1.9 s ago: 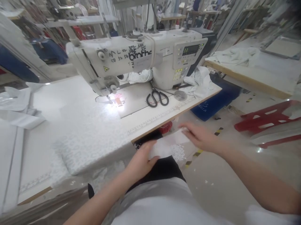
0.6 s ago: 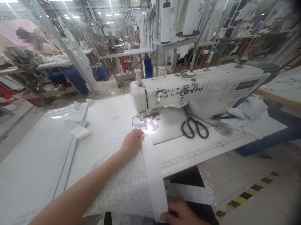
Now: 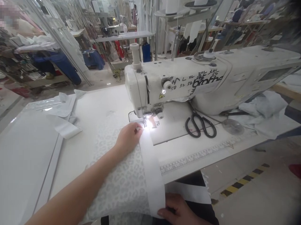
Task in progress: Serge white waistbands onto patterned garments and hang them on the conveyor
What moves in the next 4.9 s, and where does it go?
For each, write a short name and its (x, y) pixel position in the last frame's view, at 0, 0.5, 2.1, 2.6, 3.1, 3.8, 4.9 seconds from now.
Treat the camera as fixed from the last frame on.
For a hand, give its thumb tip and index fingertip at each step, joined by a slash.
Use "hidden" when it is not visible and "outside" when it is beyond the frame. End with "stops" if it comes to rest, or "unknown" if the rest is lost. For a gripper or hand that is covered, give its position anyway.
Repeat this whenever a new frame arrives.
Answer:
white waistband strip: (152, 172) (152, 172) (154, 170) (150, 168) (152, 178) (156, 176) (153, 179)
leopard-patterned garment panel: (122, 175) (123, 178) (120, 171) (100, 175) (112, 196) (124, 171) (108, 178)
left hand: (142, 130)/(142, 131) (146, 138)/(148, 135) (146, 144)/(148, 133) (145, 159)/(137, 137) (127, 161)/(122, 143) (152, 167)/(152, 150) (150, 170)/(153, 153)
right hand: (160, 212)/(167, 218) (158, 212)/(164, 217) (159, 209)/(160, 215) unknown

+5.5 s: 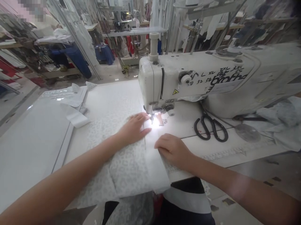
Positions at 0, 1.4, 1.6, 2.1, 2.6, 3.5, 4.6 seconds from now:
white waistband strip: (153, 153) (162, 156) (162, 157) (162, 156) (162, 158) (158, 154) (145, 112)
leopard-patterned garment panel: (120, 153) (124, 153) (125, 154) (125, 152) (125, 150) (117, 149) (114, 121)
left hand: (150, 129)/(151, 120) outside/(180, 217) outside/(182, 221) outside outside (154, 175)/(157, 158) (147, 145)/(154, 138)
right hand: (161, 146)/(157, 151) outside outside outside (195, 219)/outside outside (159, 142)/(158, 145)

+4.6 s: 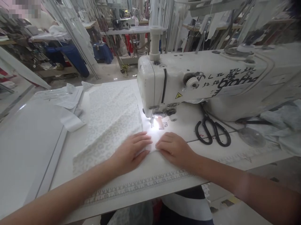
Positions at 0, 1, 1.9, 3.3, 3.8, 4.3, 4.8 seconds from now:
black scissors: (210, 128) (210, 128) (210, 128) (210, 128) (210, 128) (205, 125) (232, 212)
white waistband strip: (145, 116) (140, 104) (135, 113) (112, 134) (113, 130) (104, 133) (94, 137)
leopard-patterned garment panel: (111, 125) (109, 114) (110, 123) (117, 165) (118, 162) (113, 167) (107, 173)
left hand: (147, 151)/(154, 143) (146, 136)/(152, 129) (128, 121)/(124, 114) (150, 143)/(154, 128) (150, 137)/(152, 124) unknown
right hand: (160, 147)/(158, 151) (159, 134)/(154, 132) (166, 128)/(163, 123) (157, 140)/(153, 128) (176, 135)/(172, 129) (206, 133)/(214, 131) (215, 206)/(214, 198)

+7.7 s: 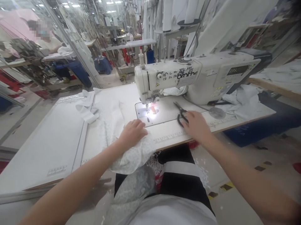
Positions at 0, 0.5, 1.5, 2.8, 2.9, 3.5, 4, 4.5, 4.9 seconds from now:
black scissors: (182, 114) (189, 110) stops
white waistband strip: (119, 122) (124, 125) (152, 148) (147, 204) (147, 204) hidden hidden hidden hidden
leopard-patterned garment panel: (118, 142) (118, 140) (130, 150) (136, 193) stops
leopard-patterned garment panel: (134, 191) (134, 191) hidden (132, 187) (138, 184) (140, 181) (121, 148) (123, 156) (130, 151)
left hand: (147, 131)/(145, 128) (142, 134)/(147, 129) (151, 148)/(153, 143) (117, 202)/(116, 203) (129, 177)/(129, 177) (131, 184)/(130, 189) (121, 114)/(120, 99) (124, 145)/(127, 136) (145, 126)/(145, 117)
right hand: (179, 125)/(179, 121) (156, 164)/(146, 153) (161, 149)/(163, 160) (160, 172)/(158, 174) (146, 165)/(143, 165) (166, 168)/(171, 165) (141, 177)/(142, 168) (157, 169)/(154, 160) (155, 163)/(155, 167)

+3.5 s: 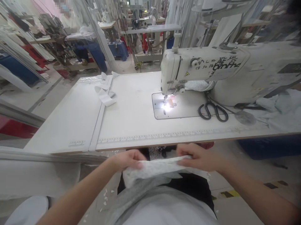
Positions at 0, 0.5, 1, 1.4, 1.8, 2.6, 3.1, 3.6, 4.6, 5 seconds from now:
white waistband strip: (198, 173) (198, 173) (198, 173) (198, 173) (182, 161) (170, 138) (168, 130) (165, 135) (166, 136) (167, 133)
leopard-patterned garment panel: (155, 169) (137, 133) (135, 142) (142, 138) (140, 127) (137, 131) (137, 131) (137, 131) (140, 128) (141, 125)
left hand: (145, 169)/(142, 174) (139, 100)/(140, 84) (138, 132)/(141, 124) (161, 116)/(161, 108) (162, 126)/(166, 120) (173, 133)/(177, 130) (163, 103)/(161, 107) (161, 105)/(159, 109) (166, 114)/(165, 109) (166, 112)/(166, 104)
right hand: (181, 162)/(186, 160) (157, 165)/(156, 157) (165, 161)/(163, 152) (164, 155)/(164, 158) (189, 162)/(188, 161) (174, 165)/(171, 157) (171, 152)/(170, 156) (168, 161)/(168, 168) (168, 156)/(170, 164) (168, 151)/(170, 159)

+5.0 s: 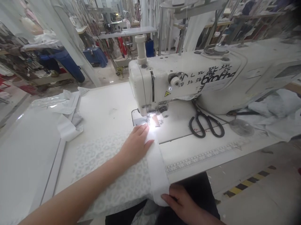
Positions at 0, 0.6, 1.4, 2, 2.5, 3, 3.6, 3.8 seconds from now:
white waistband strip: (157, 169) (158, 170) (159, 168) (166, 171) (164, 170) (157, 184) (152, 165) (151, 157)
leopard-patterned garment panel: (118, 172) (118, 172) (117, 168) (120, 162) (120, 162) (113, 172) (117, 162) (120, 158)
left hand: (153, 140)/(151, 127) (151, 140)/(151, 130) (151, 139)/(149, 126) (141, 147)/(138, 132) (145, 151)/(142, 131) (151, 161)/(151, 143) (143, 128)/(143, 118) (141, 120)/(140, 111)
right hand: (163, 195)/(167, 206) (165, 203)/(164, 209) (168, 202)/(168, 212) (175, 210)/(178, 220) (180, 215)/(168, 209) (176, 211)/(169, 218) (158, 149)/(156, 156) (155, 141)/(151, 145)

